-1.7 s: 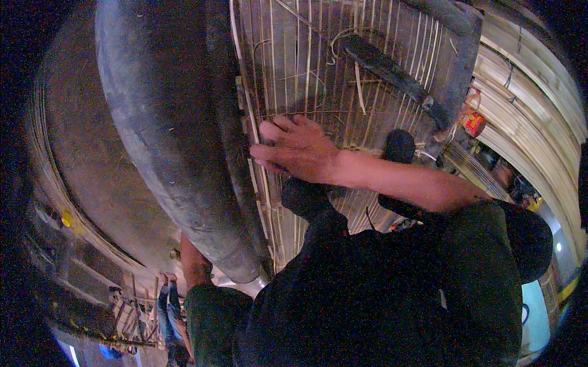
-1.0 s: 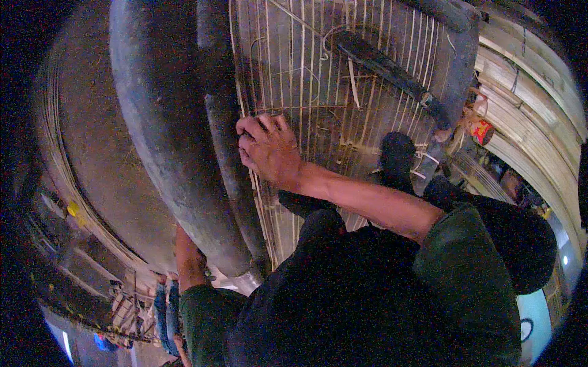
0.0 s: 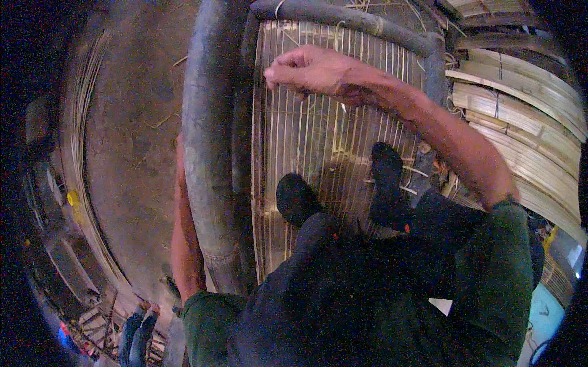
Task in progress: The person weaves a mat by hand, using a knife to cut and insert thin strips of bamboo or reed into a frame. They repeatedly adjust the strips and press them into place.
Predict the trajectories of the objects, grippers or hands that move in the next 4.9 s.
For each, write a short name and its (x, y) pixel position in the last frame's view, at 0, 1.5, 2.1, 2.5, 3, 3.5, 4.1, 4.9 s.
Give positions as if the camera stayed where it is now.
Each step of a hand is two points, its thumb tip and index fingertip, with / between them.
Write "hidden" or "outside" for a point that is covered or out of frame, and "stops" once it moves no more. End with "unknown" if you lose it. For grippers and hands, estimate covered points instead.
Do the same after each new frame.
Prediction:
thin binding strip: (267, 79) (260, 127) (263, 116) (260, 125) (262, 112) (258, 94) (264, 138) (266, 185)
left hand: (192, 134)/(199, 133) (263, 160)/(263, 154) (260, 145)/(257, 140) (270, 141)/(271, 138) (295, 151)/(274, 133) (273, 137)/(254, 122) (363, 203)/(357, 197) (354, 262)/(346, 258)
right hand: (262, 82)/(270, 96) (258, 110)/(262, 104) (265, 106)/(259, 100) (260, 123)/(262, 118) (264, 109)/(265, 110) (260, 73)/(259, 90) (277, 132)/(270, 128) (269, 188)/(271, 180)

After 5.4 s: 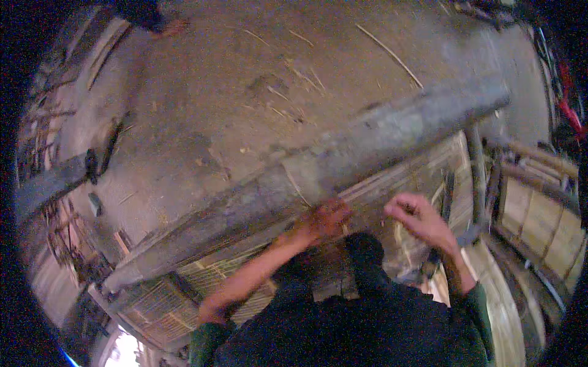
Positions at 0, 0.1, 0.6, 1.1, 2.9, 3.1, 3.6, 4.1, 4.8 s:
thin binding strip: (333, 186) (334, 190) (345, 214) (356, 219) (308, 152) (304, 150) (313, 164) (323, 158) (337, 169)
left hand: (342, 223)/(347, 205) (340, 219)/(341, 208) (344, 228)/(346, 222) (371, 228)/(368, 222) (358, 125)/(355, 98) (306, 86)/(301, 84) unknown
right hand: (389, 206)/(388, 209) (397, 197)/(394, 203) (333, 208)/(331, 195) (341, 216)/(347, 197) (311, 155)/(304, 152) (307, 154)/(301, 148) (320, 160)/(303, 168) (329, 154)/(313, 161) (348, 167)/(332, 167)

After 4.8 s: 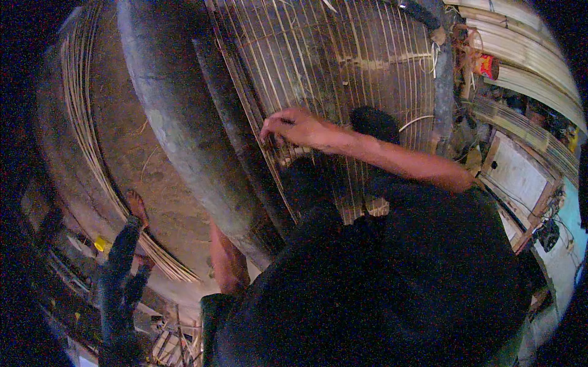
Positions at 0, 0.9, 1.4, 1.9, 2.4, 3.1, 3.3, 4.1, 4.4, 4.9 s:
thin binding strip: (265, 138) (269, 125) (262, 134) (272, 162) (272, 162) (263, 171) (257, 168) (265, 171) (233, 154) (190, 179)
right hand: (263, 127)/(263, 139) (273, 118)/(270, 121) (275, 137)/(266, 136) (290, 164)/(269, 172) (288, 162)/(268, 171) (277, 189)/(260, 181) (271, 180)/(257, 171) (283, 186)/(273, 182) (236, 159)/(238, 148) (200, 192)/(195, 175)

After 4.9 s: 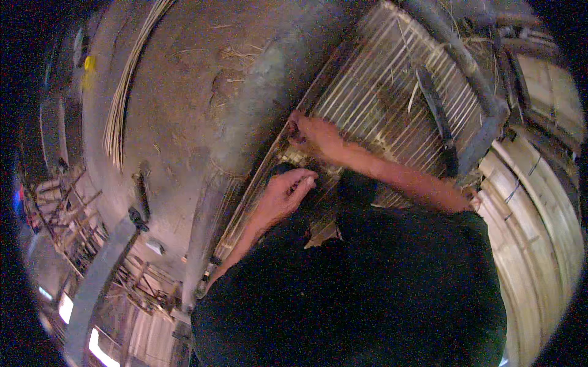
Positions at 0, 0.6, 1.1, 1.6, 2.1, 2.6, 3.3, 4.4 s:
thin binding strip: (291, 127) (285, 132) (274, 126) (273, 128) (274, 117) (270, 132) (266, 123) (268, 121)
left hand: (313, 184)/(312, 177) (335, 220)/(331, 210) (285, 180)/(274, 170) (279, 139)/(266, 135) (276, 128)/(278, 122) (268, 148)/(264, 129) (267, 143)/(265, 126) (257, 137)/(256, 132)
right hand: (290, 142)/(296, 127) (288, 141)/(295, 126) (271, 130)/(278, 117) (283, 126)/(284, 111) (272, 117)/(271, 104) (281, 136)/(280, 129) (281, 120)/(273, 114) (281, 114)/(282, 104)

